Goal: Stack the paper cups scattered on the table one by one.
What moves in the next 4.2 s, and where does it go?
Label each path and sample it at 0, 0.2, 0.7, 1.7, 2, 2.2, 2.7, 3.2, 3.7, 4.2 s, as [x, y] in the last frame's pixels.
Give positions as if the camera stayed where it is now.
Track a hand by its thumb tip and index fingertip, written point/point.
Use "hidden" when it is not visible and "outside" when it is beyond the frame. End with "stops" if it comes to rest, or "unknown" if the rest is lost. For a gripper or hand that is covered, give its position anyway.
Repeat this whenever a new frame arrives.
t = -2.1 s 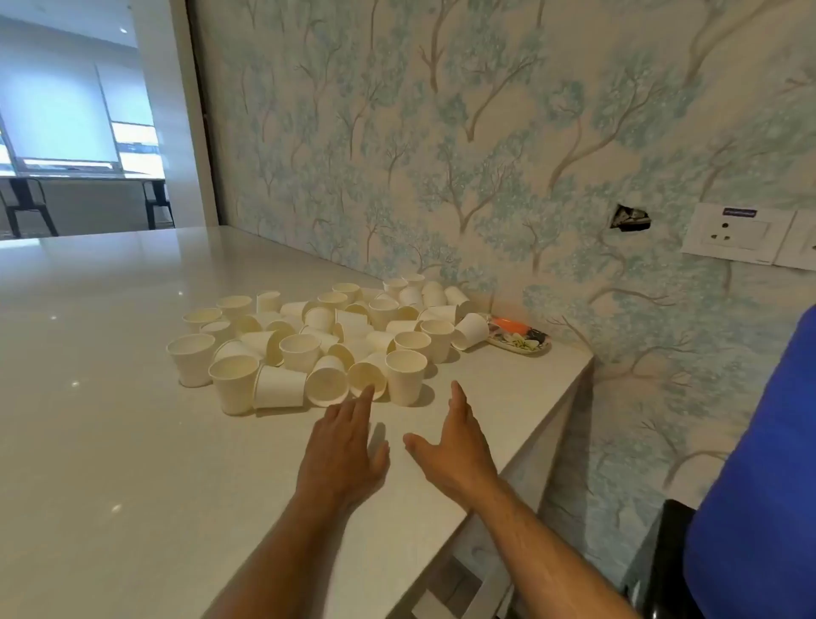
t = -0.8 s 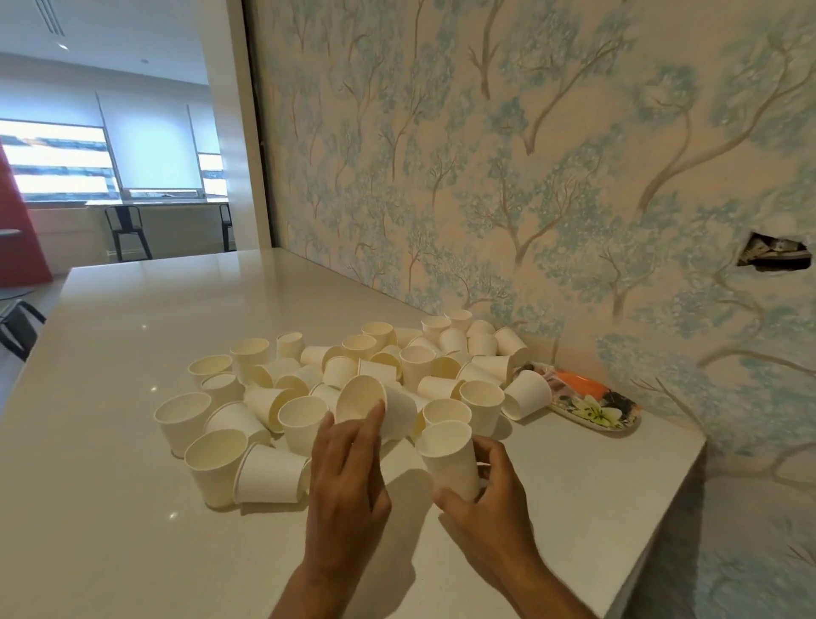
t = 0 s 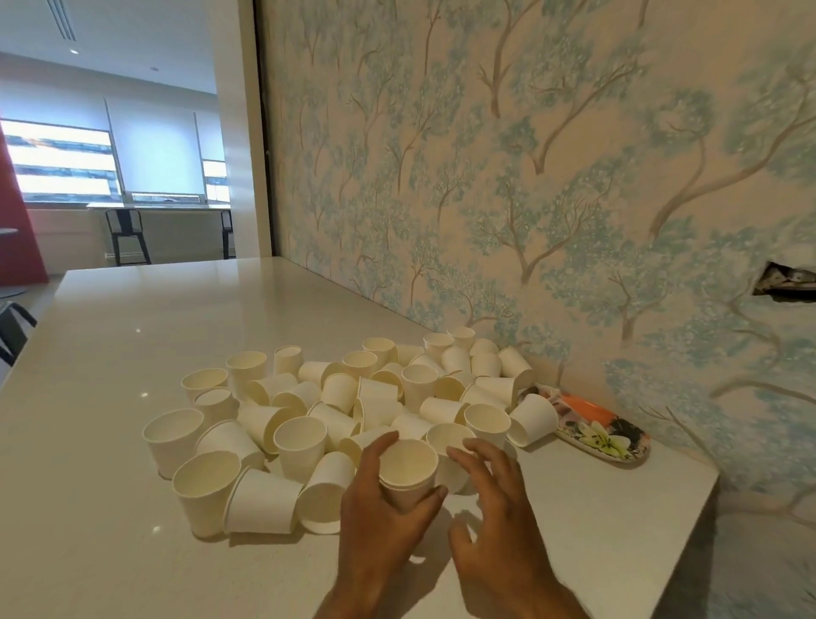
white paper cup: [408, 493] [421, 501] [417, 499] [423, 503] [420, 503] [420, 505] [416, 498] [422, 501] stops
white paper cup: [408, 466] [423, 475] hidden hidden hidden hidden hidden hidden hidden hidden
white paper cup: [449, 451] [448, 443] [436, 454] [431, 473] hidden hidden hidden hidden hidden hidden
white paper cup: [487, 425] [487, 425] [487, 425] [487, 426] [438, 450] [430, 468] [426, 467] [432, 470] hidden hidden
white paper cup: [412, 428] [412, 428] [412, 428] [412, 428] [412, 428] [412, 428] [412, 428] [460, 423] [435, 462] [435, 464]
left hand: [452, 502]/[405, 436] [453, 510]/[415, 439] [457, 515]/[389, 420] [459, 518]/[414, 431] [456, 517]/[394, 421] [458, 518]/[417, 431] [454, 513]/[408, 433] [457, 514]/[405, 425] [460, 522]/[409, 423] [460, 519]/[422, 434]
right hand: [447, 510]/[447, 439] [454, 485]/[446, 444] [461, 466]/[453, 443] [493, 451]/[488, 437] [455, 471]/[446, 446] [450, 495]/[427, 484] [451, 466]/[424, 436] [479, 405]/[477, 393] [436, 443]/[429, 432] [438, 442]/[437, 426]

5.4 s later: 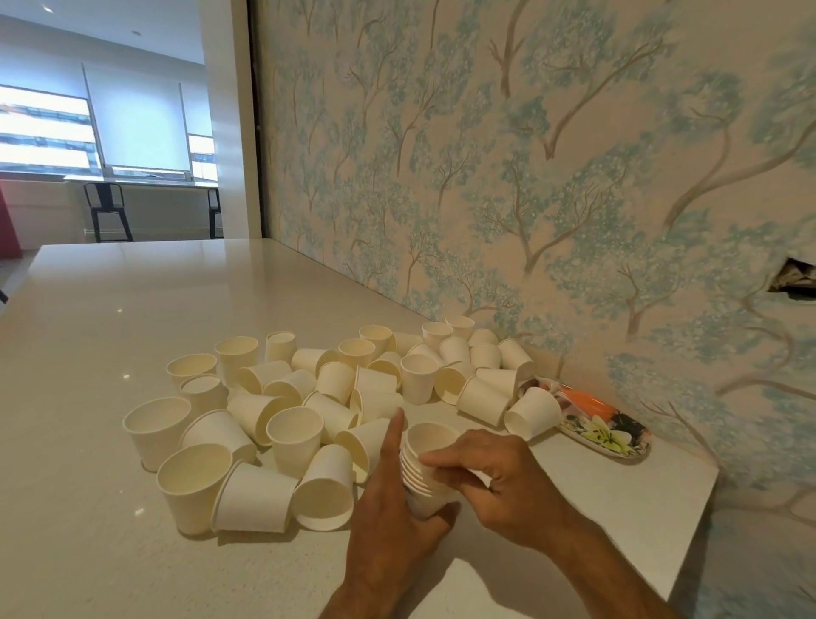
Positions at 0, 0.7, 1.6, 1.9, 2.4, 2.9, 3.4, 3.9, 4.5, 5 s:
white paper cup: [427, 502] [427, 499] [430, 502] [429, 504] [431, 501] [432, 501] [432, 502] [430, 502] [442, 490] [476, 478]
white paper cup: [533, 413] [528, 414] [474, 379] [429, 439] [431, 450] [427, 449] [431, 451] hidden hidden hidden
white paper cup: [483, 401] [483, 401] [483, 401] [483, 401] [483, 401] [465, 400] [456, 390] [404, 442] [427, 465] [486, 467]
left hand: [464, 512]/[404, 415] [470, 514]/[416, 424] [467, 516]/[405, 416] [468, 516]/[403, 413] [469, 518]/[414, 424] [472, 516]/[414, 423] [473, 518]/[419, 423] [471, 506]/[406, 411] [481, 514]/[418, 412] [400, 473]/[409, 432]
right hand: [441, 475]/[419, 453] [527, 392]/[558, 389] [494, 390]/[495, 365] [448, 458]/[435, 438] [469, 415]/[476, 383] [478, 430]/[493, 382] [462, 428]/[476, 387] [429, 494]/[448, 398] [416, 507]/[449, 420] [446, 492]/[494, 415]

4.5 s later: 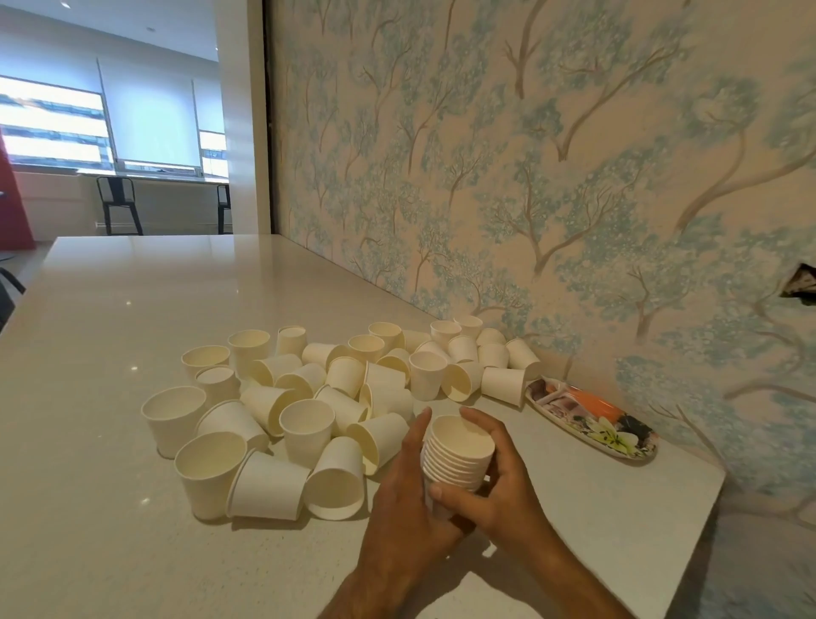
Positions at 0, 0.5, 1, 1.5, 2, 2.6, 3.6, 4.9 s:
white paper cup: [453, 482] [486, 474] [481, 473] [462, 488] [463, 494] [473, 473] [477, 481] [558, 382]
white paper cup: [460, 440] [502, 444] [497, 447] hidden hidden hidden hidden hidden
white paper cup: [335, 479] [335, 479] [370, 470] [456, 424] [468, 463] [483, 436] hidden hidden
white paper cup: [377, 439] [377, 439] [377, 439] hidden hidden [383, 435] [464, 425] hidden
left hand: [490, 507]/[430, 406] [411, 465]/[421, 425] [370, 449]/[385, 421] [415, 398]/[417, 367] [442, 421]/[438, 398] [404, 462]/[401, 450] [466, 485]/[479, 428] [482, 469]/[457, 425]
right hand: [427, 498]/[460, 415] [455, 485]/[503, 412] [450, 491]/[499, 414] [425, 501]/[471, 418] [421, 510]/[476, 420] [438, 493]/[493, 413] [441, 482]/[464, 441] [533, 387]/[566, 365]

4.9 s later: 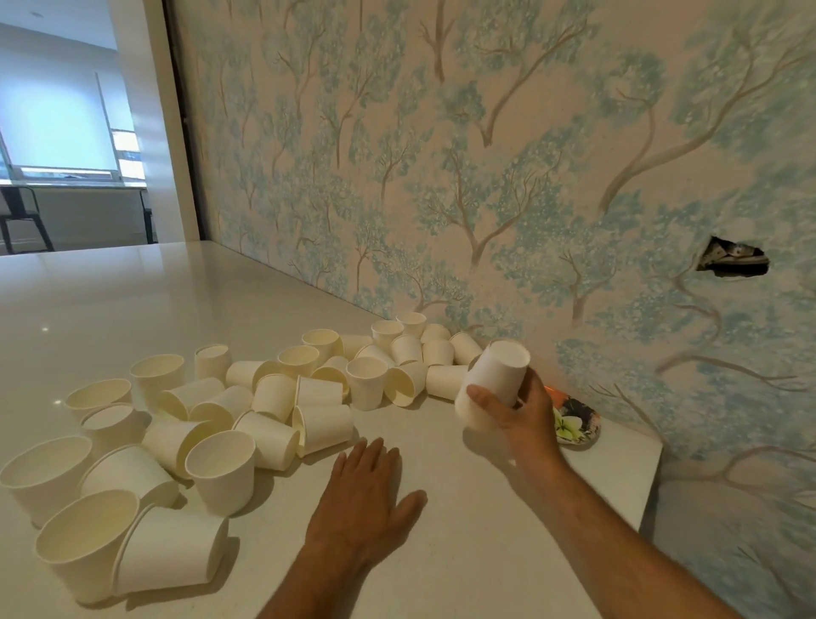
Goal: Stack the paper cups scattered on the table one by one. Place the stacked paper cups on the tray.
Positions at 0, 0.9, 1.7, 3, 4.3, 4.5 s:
white paper cup: [495, 380] [517, 366] stops
white paper cup: [324, 428] [324, 428] [330, 416] [379, 441] [322, 492] [317, 493]
white paper cup: [222, 471] [222, 471] [222, 471] [222, 471] [315, 475] [313, 460]
left hand: [424, 484]/[398, 437] [427, 491]/[391, 437] [344, 427]/[314, 396] [347, 428]/[329, 397] [332, 470]/[347, 439] [281, 448]/[278, 429]
right hand: [472, 388]/[504, 359] [493, 368]/[538, 351] [400, 443]/[426, 402] [332, 464]/[380, 416] [266, 495]/[302, 431] [275, 515]/[317, 434]

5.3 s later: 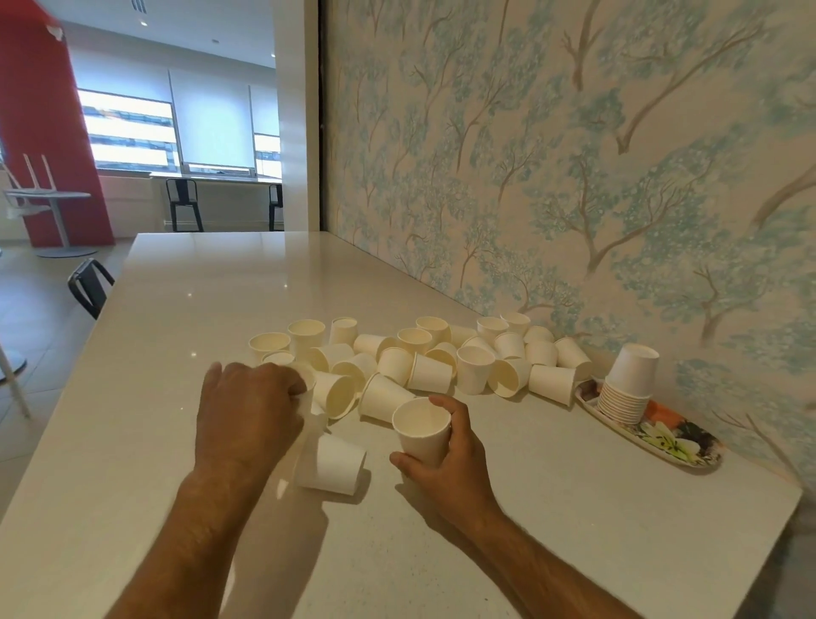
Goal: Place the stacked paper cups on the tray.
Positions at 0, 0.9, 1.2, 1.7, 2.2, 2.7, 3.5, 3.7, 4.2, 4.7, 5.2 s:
white paper cup: [425, 449] [426, 454] [426, 453] [425, 455] [435, 444] [453, 406] [446, 410] [444, 409] [437, 408] [434, 412] [434, 415]
white paper cup: [296, 428] [423, 423] [424, 423] hidden hidden hidden hidden hidden hidden hidden hidden
white paper cup: [330, 465] [333, 465] [334, 465] [397, 385] [436, 415] [455, 379] hidden hidden hidden hidden hidden
white paper cup: [385, 400] [385, 400] [385, 400] [385, 400] [385, 400] [401, 394] [436, 363] [435, 368] [433, 380] hidden hidden
white paper cup: [331, 394] [331, 394] [331, 394] [331, 394] [331, 394] [331, 394] [331, 394] [331, 394] [329, 384] [398, 351] [419, 374]
left hand: [296, 399]/[304, 385] [386, 404]/[370, 396] [339, 449]/[305, 440] [408, 404]/[410, 383] [413, 399]/[418, 379] [390, 401]/[391, 393] [442, 391]/[452, 360] [449, 396]/[458, 372] [361, 404]/[344, 385] [376, 354]/[386, 333] [390, 370]/[391, 366]
right hand: [389, 459]/[430, 397] [389, 465]/[434, 395] [390, 463]/[437, 394] [385, 471]/[437, 390] [400, 457]/[442, 392] [422, 415]/[468, 362] [413, 411]/[469, 349] [414, 414]/[449, 355] [411, 422]/[445, 364] [407, 426]/[440, 365] [408, 429]/[453, 353]

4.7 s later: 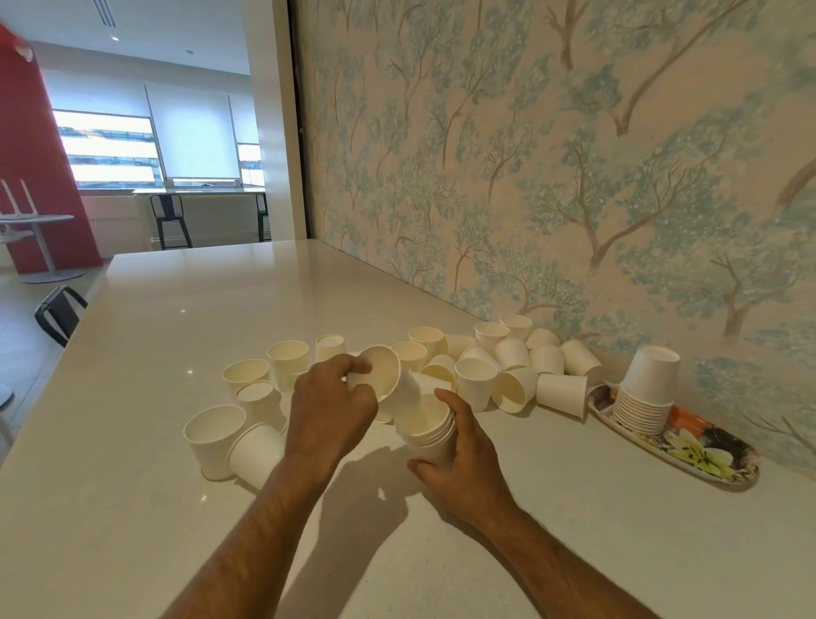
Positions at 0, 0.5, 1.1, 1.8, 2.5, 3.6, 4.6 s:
white paper cup: [432, 444] [433, 449] [423, 449] [422, 451] [421, 452] [418, 454] [425, 462]
white paper cup: [385, 380] [411, 405] [410, 429] [410, 427] [410, 427] hidden hidden
white paper cup: [256, 456] [256, 456] [256, 456] [265, 451] [325, 404] [406, 431] hidden
white paper cup: [214, 442] [214, 442] [214, 442] [214, 442] [214, 442] [224, 429] [401, 403]
left hand: [361, 385]/[371, 359] [378, 401]/[380, 396] [401, 408]/[393, 387] [322, 462]/[295, 408] [355, 416]/[341, 405] [296, 427]/[250, 376] [438, 419]/[396, 363]
right hand: [403, 462]/[436, 389] [405, 466]/[449, 376] [397, 481]/[418, 397] [398, 477]/[424, 397] [396, 478]/[423, 398] [394, 484]/[421, 399] [389, 480]/[441, 385]

